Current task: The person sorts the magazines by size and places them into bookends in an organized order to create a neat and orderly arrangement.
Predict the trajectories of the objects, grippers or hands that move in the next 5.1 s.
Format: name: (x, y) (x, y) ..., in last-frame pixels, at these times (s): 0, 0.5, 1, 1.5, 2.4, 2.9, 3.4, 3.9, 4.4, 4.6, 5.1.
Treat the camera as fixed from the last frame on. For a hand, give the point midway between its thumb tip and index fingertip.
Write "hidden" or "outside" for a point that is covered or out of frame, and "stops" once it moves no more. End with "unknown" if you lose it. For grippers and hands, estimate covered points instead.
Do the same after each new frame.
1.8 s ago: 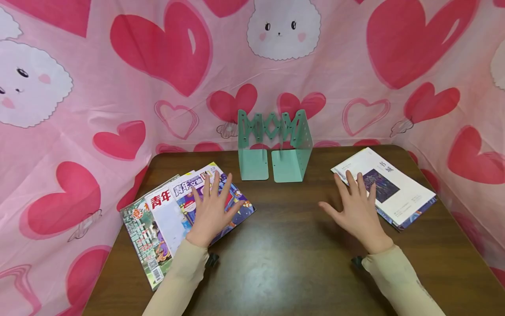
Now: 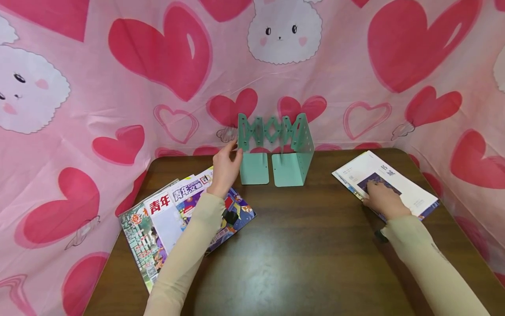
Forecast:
thick white magazine: (384, 186) (384, 186) (383, 187) (391, 188) (383, 167) (369, 168) (349, 171) (326, 169) (315, 161) (313, 158) (306, 148)
right hand: (371, 198) (368, 198) (370, 196) (378, 192) (396, 183) (382, 187) (363, 193) (341, 189) (328, 176) (325, 171) (316, 161)

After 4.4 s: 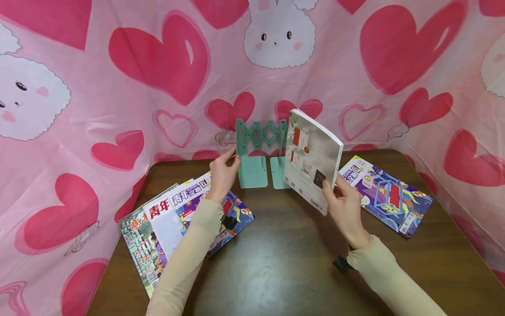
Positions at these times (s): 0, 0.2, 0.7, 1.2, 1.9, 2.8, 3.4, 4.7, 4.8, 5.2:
thick white magazine: (312, 162) (310, 158) (303, 149) (294, 145) (289, 147) stops
purple magazine with yellow back: (383, 196) (383, 196) (383, 196) (383, 196) (383, 196) (383, 196) (383, 196) (383, 196) (383, 196) (374, 189)
right hand: (325, 176) (322, 172) (313, 162) (303, 156) (294, 160) (291, 162) (294, 168) (363, 203) (368, 204) (373, 207)

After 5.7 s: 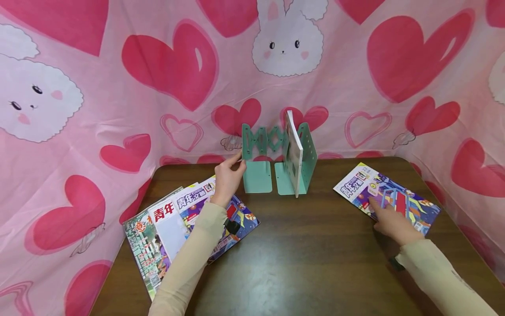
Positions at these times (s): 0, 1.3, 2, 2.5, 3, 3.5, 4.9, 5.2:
purple magazine with yellow back: (387, 199) (390, 192) (387, 171) (380, 176) (368, 178) (354, 182) (309, 197) (301, 189)
right hand: (375, 216) (389, 204) (399, 193) (389, 197) (376, 201) (362, 207) (320, 225) (311, 215)

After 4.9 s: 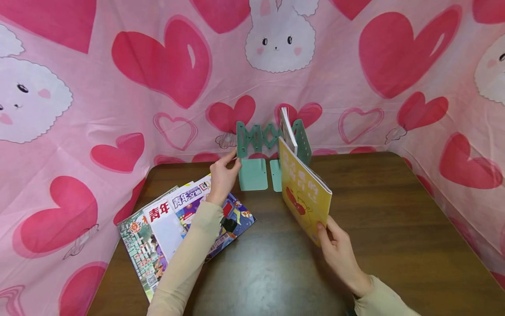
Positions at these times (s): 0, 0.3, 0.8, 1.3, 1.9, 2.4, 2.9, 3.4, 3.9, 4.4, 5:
purple magazine with yellow back: (304, 191) (296, 184) (283, 172) (275, 161) (269, 150) (268, 148) (267, 148) (264, 147) stops
left hand: (237, 153) (237, 152) (237, 152) (237, 152) (237, 153) (237, 153) (237, 153) (237, 153) (238, 153) (236, 158) (238, 174)
right hand: (316, 220) (306, 211) (291, 194) (281, 181) (274, 167) (275, 167) (272, 168) (270, 169) (268, 171) (274, 180) (297, 195)

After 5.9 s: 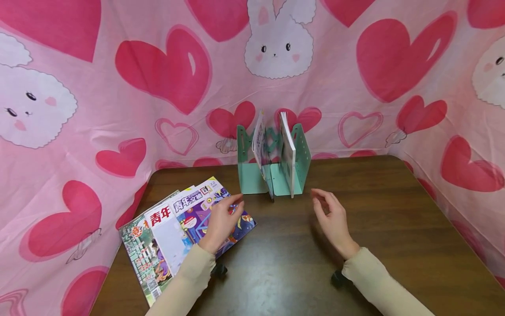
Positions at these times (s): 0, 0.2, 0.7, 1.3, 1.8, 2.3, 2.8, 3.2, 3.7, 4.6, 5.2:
purple magazine with yellow back: (213, 218) (213, 218) (213, 218) (213, 218) (213, 218) (213, 218) (214, 218) (214, 218) (212, 218) (211, 214) (212, 203)
left hand: (242, 200) (243, 201) (242, 202) (236, 204) (206, 204) (185, 216) (187, 229) (185, 226) (185, 217) (186, 206) (195, 205)
right hand: (315, 196) (317, 183) (315, 155) (309, 150) stops

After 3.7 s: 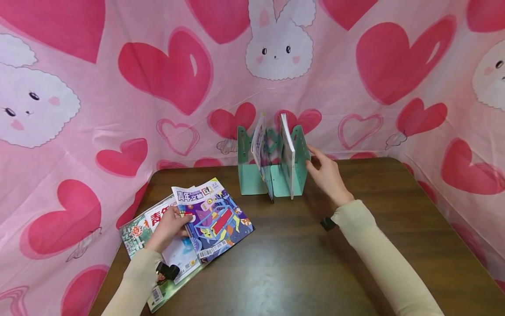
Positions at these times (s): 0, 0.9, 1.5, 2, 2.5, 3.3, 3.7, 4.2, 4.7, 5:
purple magazine with yellow back: (211, 218) (211, 214) (212, 202) (221, 202) (231, 202) (254, 183) (261, 170) (268, 154) (272, 143) (277, 141)
left hand: (185, 217) (187, 206) (195, 205) (205, 210) (214, 214) (243, 187) (254, 174) (265, 160) (271, 156) (275, 156)

